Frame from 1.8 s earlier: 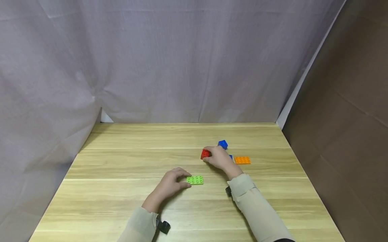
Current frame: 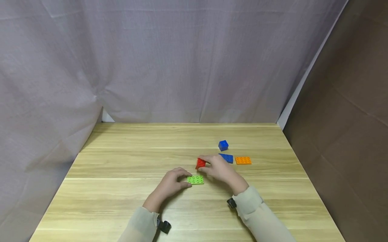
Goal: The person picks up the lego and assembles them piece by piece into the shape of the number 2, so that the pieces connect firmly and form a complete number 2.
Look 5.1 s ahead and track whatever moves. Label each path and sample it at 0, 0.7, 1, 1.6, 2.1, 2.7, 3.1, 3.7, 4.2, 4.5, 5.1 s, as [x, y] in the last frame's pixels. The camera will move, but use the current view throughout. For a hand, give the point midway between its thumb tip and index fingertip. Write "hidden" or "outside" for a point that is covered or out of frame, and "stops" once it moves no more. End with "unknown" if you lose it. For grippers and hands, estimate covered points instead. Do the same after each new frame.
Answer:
red square lego brick: [201, 163] [197, 171] [196, 173] [194, 176] stops
right hand: [205, 162] [201, 170] [199, 172] [197, 176] stops

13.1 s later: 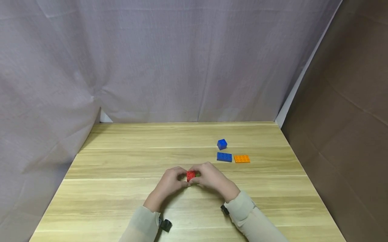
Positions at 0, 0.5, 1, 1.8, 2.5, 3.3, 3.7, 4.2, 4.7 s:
right hand: [195, 177] [195, 177] [195, 176] [196, 175] [214, 160] [227, 154] stops

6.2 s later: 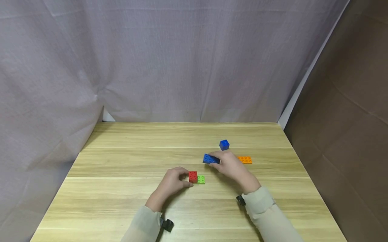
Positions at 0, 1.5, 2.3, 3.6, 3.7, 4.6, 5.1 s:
flat blue rectangular lego plate: [211, 159] [197, 166] [196, 170] [198, 173] stops
right hand: [215, 159] [201, 165] [199, 169] [201, 174] stops

